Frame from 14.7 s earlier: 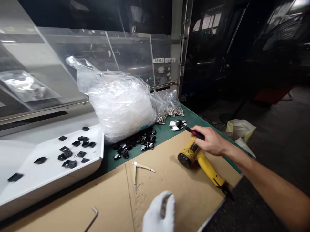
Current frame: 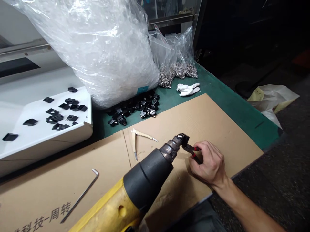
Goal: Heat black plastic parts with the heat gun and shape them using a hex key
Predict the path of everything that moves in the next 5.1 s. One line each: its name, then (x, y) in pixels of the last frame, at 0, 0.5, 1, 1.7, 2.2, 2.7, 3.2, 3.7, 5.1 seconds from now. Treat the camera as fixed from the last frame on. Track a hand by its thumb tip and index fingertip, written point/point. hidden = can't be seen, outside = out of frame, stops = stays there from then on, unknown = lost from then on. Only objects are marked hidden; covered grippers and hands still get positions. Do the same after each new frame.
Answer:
yellow heat gun: hidden hidden (125, 160) (204, 112) (202, 123) stops
red and black handled pliers: (193, 152) (193, 152) (226, 144) (261, 169) (209, 169) (156, 189) (160, 195) (162, 201) (164, 208)
black plastic part with metal insert: (183, 139) (183, 139) (222, 123) (253, 145) (201, 149) (142, 172) (145, 179) (146, 186) (147, 198)
metal hex key: (82, 195) (82, 195) (82, 195) (82, 195) (82, 195) (85, 189) (87, 223) (99, 220) (113, 230)
right hand: (194, 154)/(193, 149) (194, 154)/(194, 150) (219, 146)/(220, 141) (242, 174)/(241, 170) (197, 181)/(199, 173) (156, 203)/(152, 202) (163, 207)/(158, 206) (164, 212)/(158, 211) (170, 221)/(162, 223)

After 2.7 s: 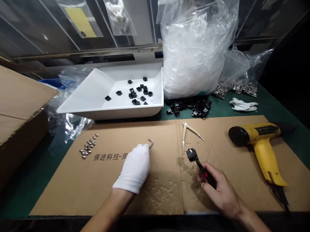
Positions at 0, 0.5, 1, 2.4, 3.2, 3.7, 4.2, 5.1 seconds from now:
red and black handled pliers: (204, 172) (206, 178) (207, 184) (209, 189) (211, 191) (206, 195) (208, 196) (212, 203)
black plastic part with metal insert: (192, 154) (192, 161) (191, 166) (192, 175) (195, 172) (195, 170) (202, 172) (205, 175)
metal hex key: (147, 147) (166, 165) (172, 167) (177, 179) (179, 177) (179, 175) (187, 173) (196, 178)
left hand: (144, 153)/(147, 154) (167, 170)/(169, 175) (171, 174)/(175, 172) (177, 184)/(182, 177) (177, 186)/(185, 192) (181, 180)/(191, 201) (188, 176)/(197, 201) (193, 183)/(205, 213)
right hand: (202, 182)/(200, 179) (206, 188)/(203, 185) (207, 193)/(203, 189) (212, 202)/(207, 198) (210, 202)/(208, 203) (200, 207)/(198, 205) (201, 210)/(200, 208) (207, 229)/(206, 217)

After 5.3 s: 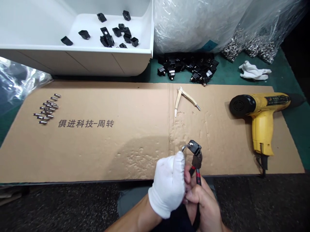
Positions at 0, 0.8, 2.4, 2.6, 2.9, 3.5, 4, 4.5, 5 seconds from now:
red and black handled pliers: (196, 172) (197, 180) (213, 174) (212, 174) (210, 175) (205, 154) (207, 154) (208, 154) (208, 157)
black plastic part with metal insert: (194, 146) (195, 153) (196, 153) (195, 151) (193, 157) (190, 141) (191, 144) (191, 146) (192, 146)
metal hex key: (183, 150) (182, 157) (189, 152) (189, 149) (186, 152) (181, 135) stops
left hand: (180, 154)/(187, 182) (178, 161)/(181, 189) (188, 162)/(185, 176) (186, 156)/(190, 170) (183, 157)/(183, 160) (176, 141)/(171, 141) (175, 142)/(170, 142) (171, 141)/(170, 142) (179, 141)/(170, 142)
right hand: (187, 195)/(188, 184) (192, 208)/(188, 193) (218, 191)/(205, 182) (216, 189)/(202, 181) (218, 186)/(209, 183) (213, 165)/(210, 165) (212, 166)/(208, 162) (215, 165)/(212, 161) (215, 168)/(212, 165)

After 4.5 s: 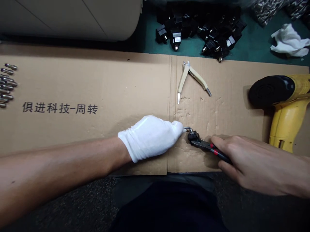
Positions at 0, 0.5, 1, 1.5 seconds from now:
red and black handled pliers: (213, 149) (213, 153) (207, 159) (198, 164)
black plastic part with metal insert: (194, 138) (195, 139) (193, 142) (188, 142)
metal hex key: (185, 128) (184, 129) (183, 137) (176, 136)
left hand: (170, 132)/(170, 133) (180, 134)/(169, 134) (179, 147)/(182, 146) (172, 144)/(179, 141)
right hand: (220, 162)/(218, 158) (221, 166)/(219, 164) (213, 171)/(213, 170) (197, 179)/(196, 174)

